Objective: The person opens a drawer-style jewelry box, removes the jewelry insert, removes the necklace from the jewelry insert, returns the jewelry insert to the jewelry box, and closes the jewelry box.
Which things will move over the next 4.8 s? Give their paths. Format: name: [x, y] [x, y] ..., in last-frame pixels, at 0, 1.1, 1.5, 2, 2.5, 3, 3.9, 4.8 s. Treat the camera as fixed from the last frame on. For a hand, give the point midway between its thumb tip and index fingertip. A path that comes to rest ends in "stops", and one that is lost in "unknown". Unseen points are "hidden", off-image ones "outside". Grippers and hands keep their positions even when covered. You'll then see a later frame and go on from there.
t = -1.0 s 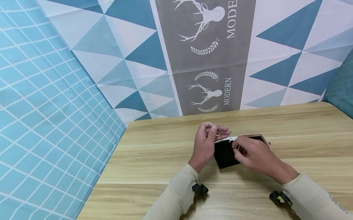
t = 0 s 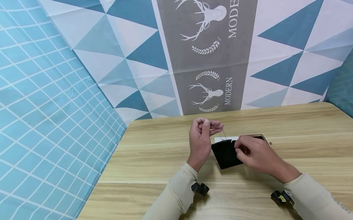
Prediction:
thin chain necklace with pendant: [223, 133] [212, 130] [209, 130] [208, 129] [200, 135] [204, 131] [199, 132] [197, 135]
left hand: [207, 121] [194, 116] [191, 114] [188, 113] [186, 112] [185, 112] stops

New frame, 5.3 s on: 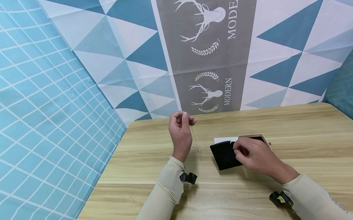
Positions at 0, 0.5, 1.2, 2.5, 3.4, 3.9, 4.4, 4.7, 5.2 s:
thin chain necklace with pendant: [195, 137] [194, 140] [194, 142] [196, 145] stops
left hand: [184, 114] [185, 115] [186, 116] [189, 119] [192, 124] [192, 125] stops

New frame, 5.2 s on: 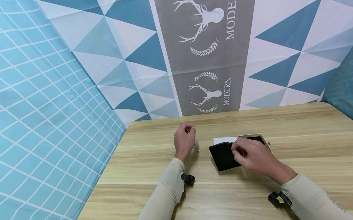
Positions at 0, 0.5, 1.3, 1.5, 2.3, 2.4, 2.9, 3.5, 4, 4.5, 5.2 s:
left hand: [191, 128] [193, 130] [194, 132] [194, 132] [194, 134] [194, 134] [192, 134] [193, 133] [197, 133] [202, 135] [207, 139]

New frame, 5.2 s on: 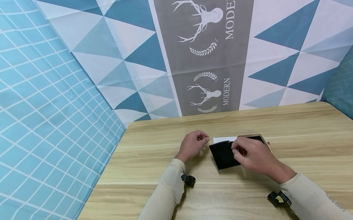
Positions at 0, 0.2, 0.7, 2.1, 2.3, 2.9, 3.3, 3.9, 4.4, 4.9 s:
black jewelry insert: [225, 155] [225, 155] [225, 154] [227, 151] [227, 151] [228, 149] [231, 147] [233, 144] [236, 142] [239, 140]
left hand: [206, 139] [208, 140] [210, 141] [213, 144] stops
right hand: [234, 152] [234, 151] [234, 151] [235, 149] [235, 149] [237, 147] [240, 144] [242, 141] [245, 139] [249, 137]

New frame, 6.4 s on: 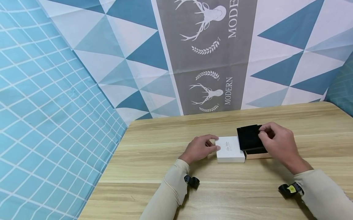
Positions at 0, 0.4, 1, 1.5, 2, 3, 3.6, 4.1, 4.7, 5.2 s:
black jewelry insert: [250, 137] [254, 137] [257, 137] [258, 138] [256, 140] [256, 141] stops

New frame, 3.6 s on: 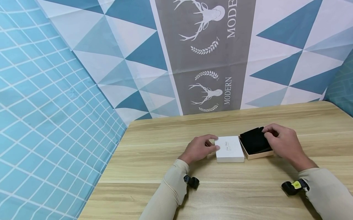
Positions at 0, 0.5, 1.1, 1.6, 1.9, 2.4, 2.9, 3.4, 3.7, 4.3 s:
right hand: [264, 132] [262, 134] [261, 134] [260, 134] [258, 134] [258, 136] [257, 137] [256, 138] [256, 140] [255, 141]

